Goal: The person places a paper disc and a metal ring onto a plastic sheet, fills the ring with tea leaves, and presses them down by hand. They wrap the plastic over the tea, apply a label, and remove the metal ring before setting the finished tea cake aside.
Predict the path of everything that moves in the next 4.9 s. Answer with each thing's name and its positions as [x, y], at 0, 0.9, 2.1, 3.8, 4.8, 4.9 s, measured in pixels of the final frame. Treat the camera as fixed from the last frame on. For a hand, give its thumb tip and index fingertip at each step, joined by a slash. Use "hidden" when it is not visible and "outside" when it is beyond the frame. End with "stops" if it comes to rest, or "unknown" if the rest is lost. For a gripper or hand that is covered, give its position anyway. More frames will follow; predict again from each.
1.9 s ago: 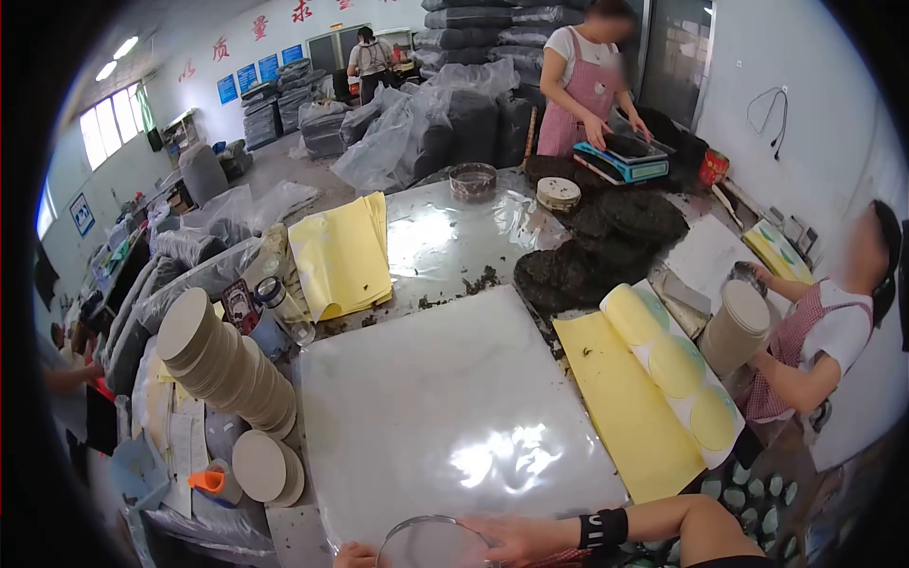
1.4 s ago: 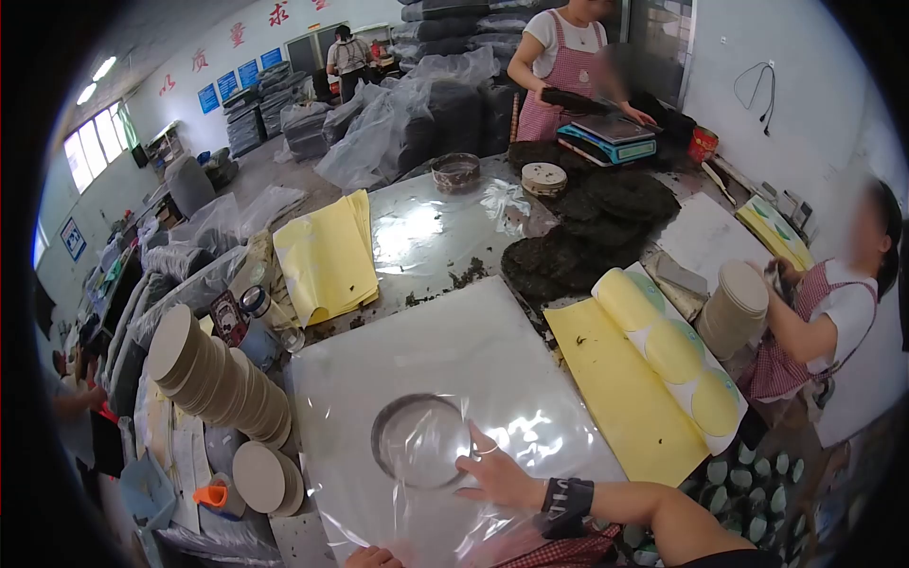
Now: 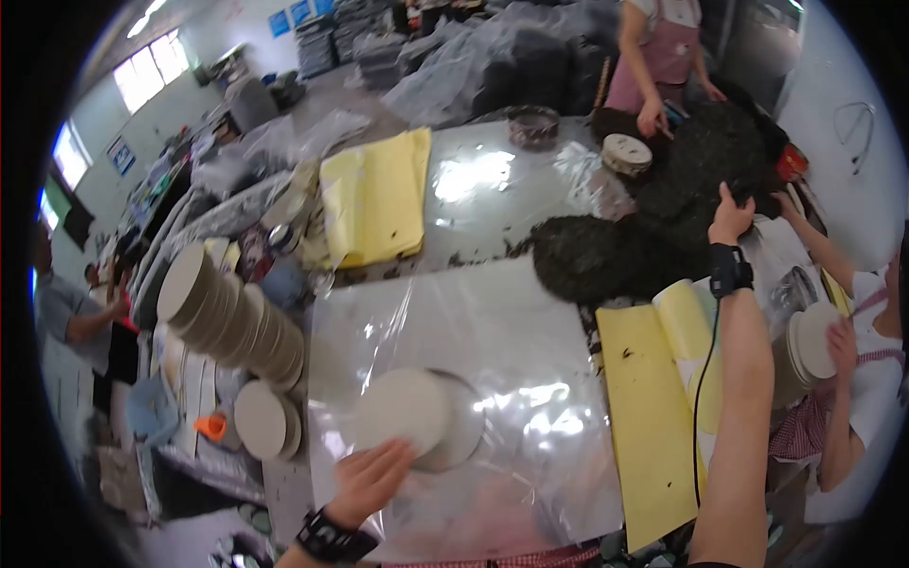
clear plastic sheet: [454, 412] [454, 412] [454, 412] [454, 412] [435, 421] [435, 425]
dark tea leaf cake: [714, 159] [410, 419] [422, 425] hidden [419, 443] [423, 448]
left hand: [405, 467]/[407, 454] [366, 399]/[363, 367] [388, 402]/[387, 383] unknown
right hand: [724, 181]/[740, 183] [447, 400]/[460, 363] [429, 447]/[417, 406] unknown

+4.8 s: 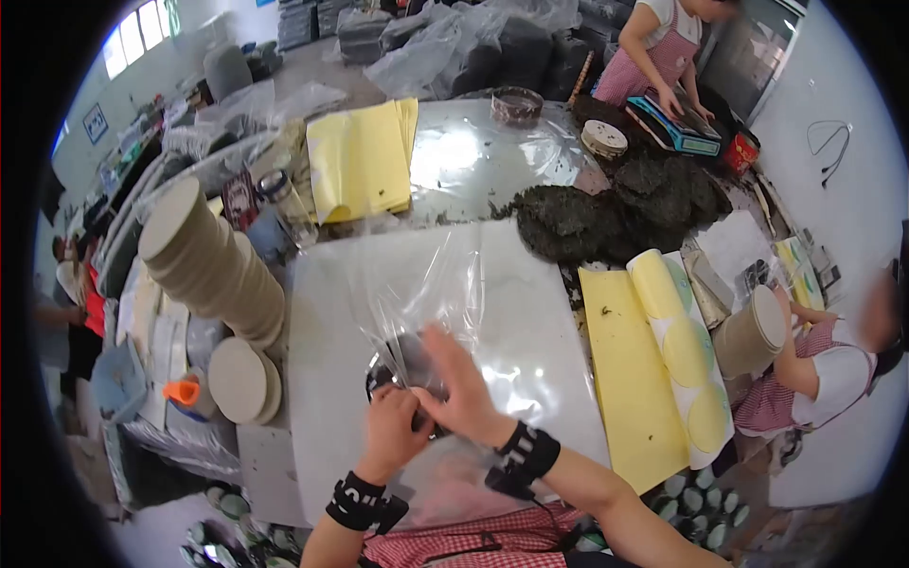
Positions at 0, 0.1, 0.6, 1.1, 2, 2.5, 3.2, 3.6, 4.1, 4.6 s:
round green label: hidden hidden hidden hidden hidden [719, 413] [717, 411] [717, 410] [720, 405] [762, 420]
label backing sheet: [679, 355] [679, 355] [679, 355] [679, 355] [672, 336] [687, 351] stops
left hand: [432, 421]/[421, 401] [427, 424]/[401, 394] [432, 418]/[405, 370] [425, 402]/[426, 374] [457, 407]/[433, 356] [451, 406]/[432, 356] [452, 406]/[434, 355] [454, 410]/[439, 359] [457, 406]/[436, 356] [453, 396]/[436, 365]
right hand: [428, 391]/[432, 346] [427, 392]/[407, 374] [428, 399]/[413, 366] [436, 387]/[435, 379] [677, 341]/[691, 360] [692, 422]/[705, 419] [691, 432]/[701, 429] [686, 427]/[694, 426] [702, 423]/[709, 422] [736, 427]/[753, 418]

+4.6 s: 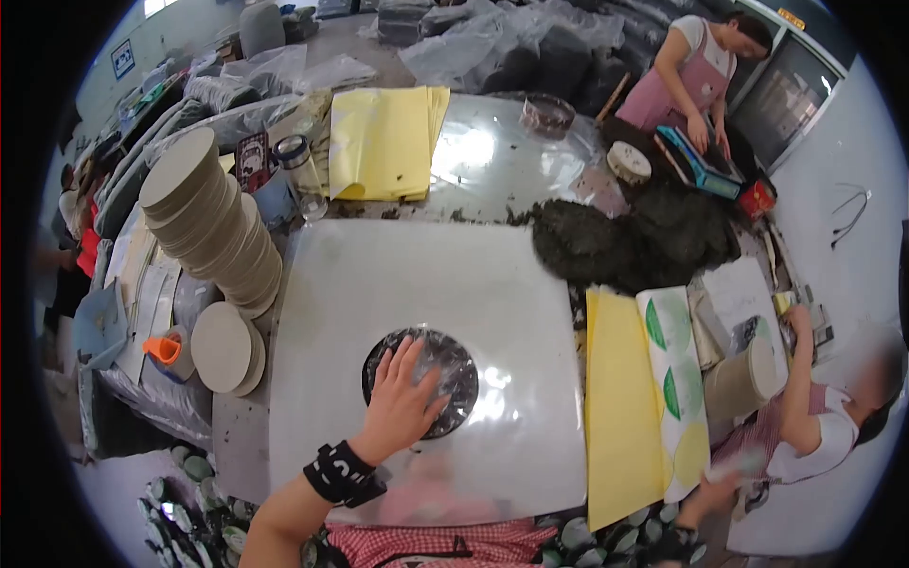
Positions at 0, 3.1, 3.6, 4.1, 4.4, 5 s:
round paper disc: hidden hidden hidden [341, 342] [435, 371] hidden
dark tea leaf cake: hidden hidden hidden [677, 220] [687, 199] [427, 369]

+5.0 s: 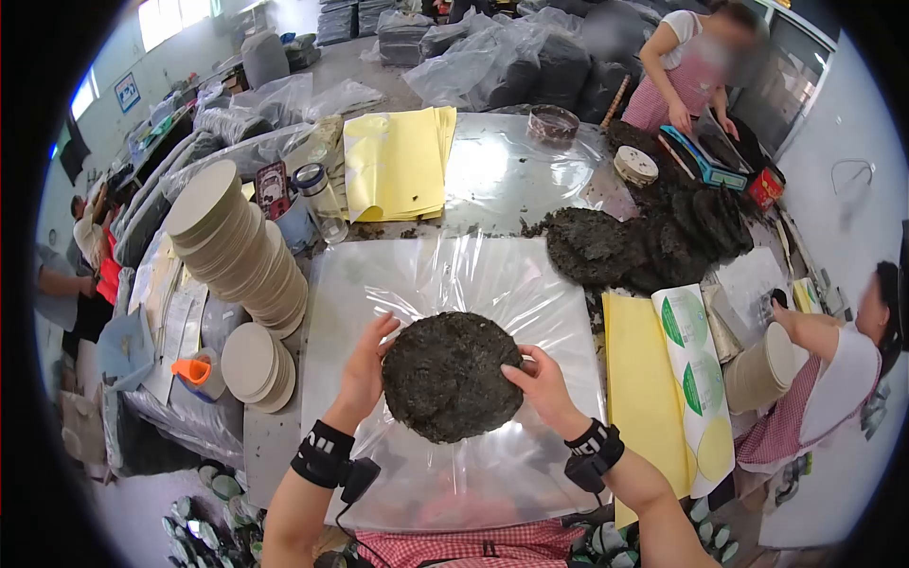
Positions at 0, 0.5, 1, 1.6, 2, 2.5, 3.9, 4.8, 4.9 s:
clear plastic sheet: [452, 381] [452, 381] [452, 381] [452, 381] [452, 381] [450, 379] [446, 384] [473, 408] [477, 407]
dark tea leaf cake: [452, 376] [447, 374] [453, 374] [449, 375] [448, 372] [449, 376] [456, 397] stops
left hand: [405, 349]/[401, 317] [419, 371]/[408, 335] [420, 391]/[428, 345] [431, 399]/[431, 352] [402, 275]/[389, 264] [324, 378]/[324, 357] [434, 420]/[400, 358] [467, 417]/[458, 375] [463, 422]/[462, 375]
right hand: [506, 363]/[507, 349] [454, 415]/[465, 379] [451, 415]/[448, 344] [463, 408]/[491, 399] [439, 410]/[411, 369] [437, 417]/[412, 372] [465, 412]/[457, 394] [454, 418]/[457, 387] [466, 436]/[465, 409]

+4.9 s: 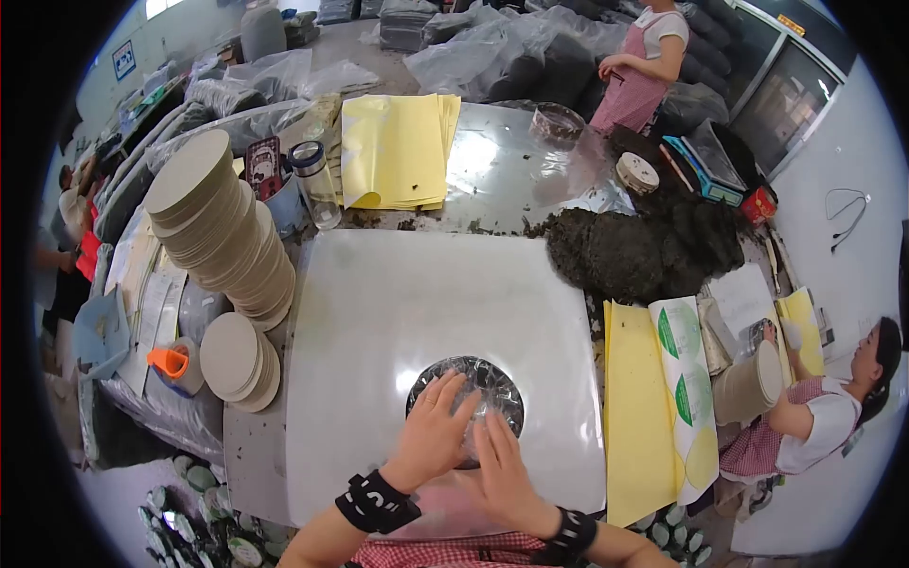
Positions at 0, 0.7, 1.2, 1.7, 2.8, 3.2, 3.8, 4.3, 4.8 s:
metal ring mold: [464, 412] [464, 412] [464, 412] [464, 412] [469, 468] [409, 460] [379, 502] [439, 379] [439, 379]
clear plastic sheet: [469, 409] [470, 409] [471, 401] [460, 400] [377, 453] hidden hidden hidden hidden
clear plastic sheet: hidden hidden hidden hidden [408, 391] [414, 369] [440, 388] [442, 374] [442, 374]
dark tea leaf cake: [464, 412] [470, 411] [471, 403] [464, 404] [372, 463] hidden hidden hidden hidden
round green label: [692, 396] [692, 396] [726, 420] [467, 399] [369, 450] hidden hidden hidden hidden
left hand: [466, 431]/[469, 383] [497, 449]/[475, 380] [490, 428]/[479, 371] [489, 431]/[491, 387] [434, 490]/[426, 453] [337, 509]/[329, 499] [328, 503]/[330, 501] [255, 390]/[241, 377] [253, 399]/[238, 381]
right hand: [473, 448]/[474, 420] [612, 377]/[629, 364] [731, 452]/[729, 446] [476, 454]/[492, 392] [422, 467]/[413, 436] [456, 495]/[452, 461] [434, 501]/[423, 473] [543, 556]/[524, 536] [642, 264]/[639, 275]

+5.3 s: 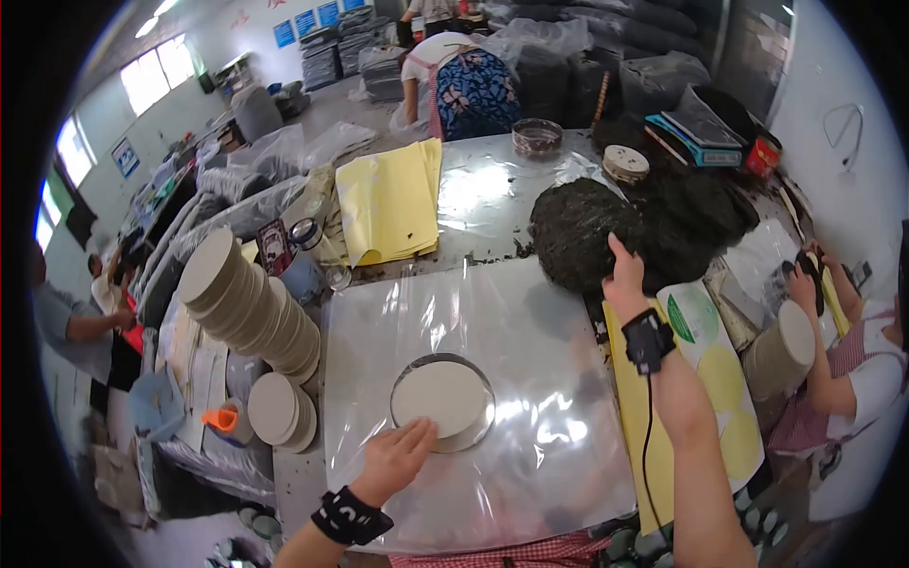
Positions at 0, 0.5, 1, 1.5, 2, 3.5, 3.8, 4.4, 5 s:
clear plastic sheet: [469, 405] [469, 405] [469, 405] [469, 405] [469, 405] [454, 403] [448, 414] [477, 401] [448, 397]
dark tea leaf cake: [585, 234] [467, 309] [435, 397] [434, 396] [446, 399] [446, 425] [442, 417] stops
left hand: [423, 449]/[424, 432] [466, 418]/[469, 383] [421, 406]/[402, 364] [421, 427]/[424, 372] [432, 429]/[429, 373] [343, 415]/[353, 395] [345, 496]/[338, 452] [458, 448]/[439, 445] [464, 443]/[475, 418]
right hand: [612, 236]/[617, 229] [520, 305]/[504, 302] [463, 396]/[477, 360] [462, 428]/[434, 372] [468, 429]/[477, 417] [444, 463]/[418, 416] [435, 453]/[415, 408] [576, 431]/[582, 409] [445, 417]/[461, 373]

